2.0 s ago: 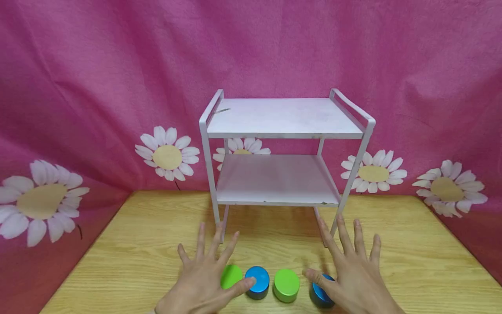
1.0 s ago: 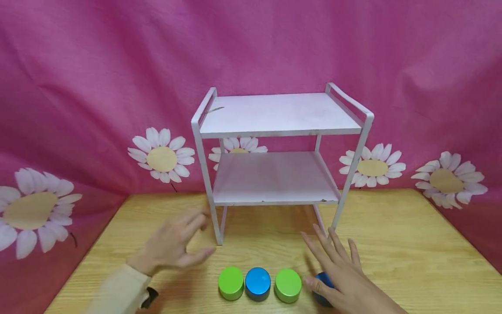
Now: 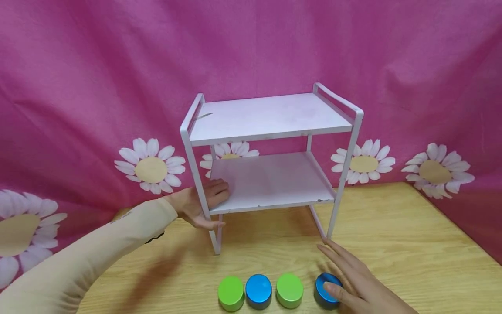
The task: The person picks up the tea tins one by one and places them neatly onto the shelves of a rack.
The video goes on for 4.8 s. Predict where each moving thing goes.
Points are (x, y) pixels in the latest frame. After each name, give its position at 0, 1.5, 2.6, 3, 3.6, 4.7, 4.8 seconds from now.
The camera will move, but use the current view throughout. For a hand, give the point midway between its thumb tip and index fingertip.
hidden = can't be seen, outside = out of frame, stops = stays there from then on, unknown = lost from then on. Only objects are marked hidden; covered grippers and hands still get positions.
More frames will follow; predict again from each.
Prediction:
left hand: (227, 208) (216, 198) (214, 199) stops
right hand: (319, 259) (316, 264) (321, 284) stops

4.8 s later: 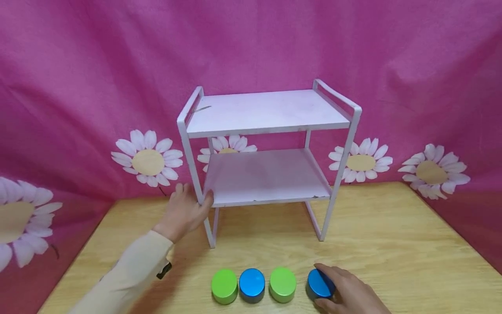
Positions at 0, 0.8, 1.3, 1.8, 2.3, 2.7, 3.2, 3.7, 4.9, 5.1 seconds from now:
blue round tea tin: (320, 285) (320, 285) (320, 289) (319, 286) (315, 289) (314, 295) stops
left hand: (210, 196) (209, 196) (209, 195) (209, 197) (209, 197) (211, 197) (214, 193) (222, 194) (217, 187) (216, 192)
right hand: (314, 279) (314, 280) (315, 283) (313, 281) (310, 282) (308, 286) stops

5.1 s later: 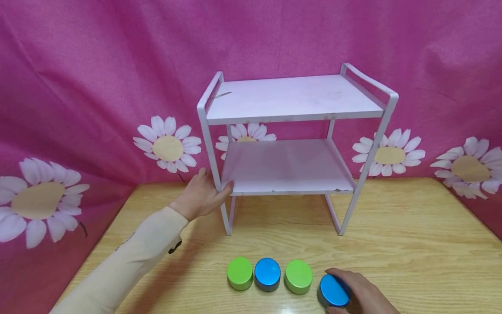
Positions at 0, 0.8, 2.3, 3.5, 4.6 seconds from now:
blue round tea tin: (334, 292) (334, 292) (335, 282) (325, 261) (307, 247)
right hand: (326, 282) (326, 281) (326, 275) (317, 254) (302, 240)

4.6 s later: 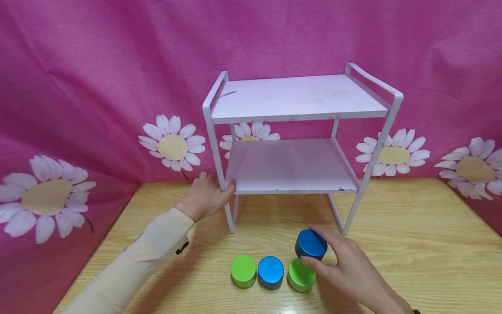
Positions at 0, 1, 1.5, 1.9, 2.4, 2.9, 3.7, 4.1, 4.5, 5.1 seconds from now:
blue round tea tin: (311, 246) (302, 227) (295, 223) (291, 213) (283, 203) (277, 191) (275, 168) (270, 155) (260, 149) (253, 120)
right hand: (305, 238) (298, 222) (291, 220) (289, 208) (282, 198) (276, 189) (274, 165) (268, 154) (258, 145) (251, 115)

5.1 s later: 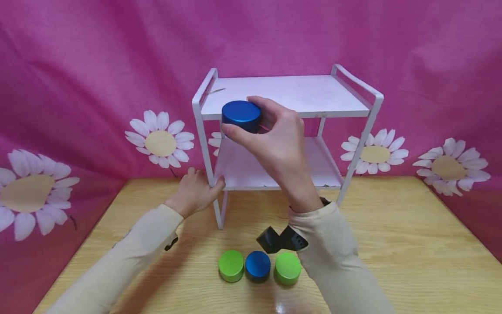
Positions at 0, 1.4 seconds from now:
blue round tea tin: (242, 118) (230, 95)
right hand: (240, 113) (229, 92)

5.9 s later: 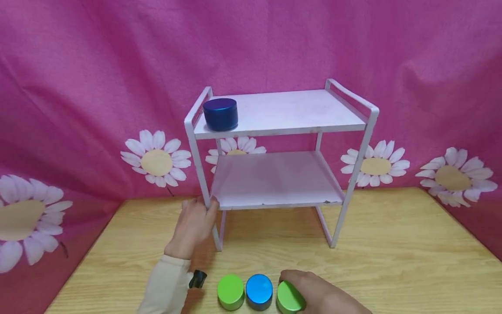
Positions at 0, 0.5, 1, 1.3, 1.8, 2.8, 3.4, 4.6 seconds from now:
green round tea tin: (290, 297) (288, 287) (294, 263) (301, 248) (305, 234) (296, 200) (293, 186) (278, 131)
right hand: (282, 299) (280, 289) (286, 256) (293, 240) (300, 228) (297, 199) (292, 184) (280, 129)

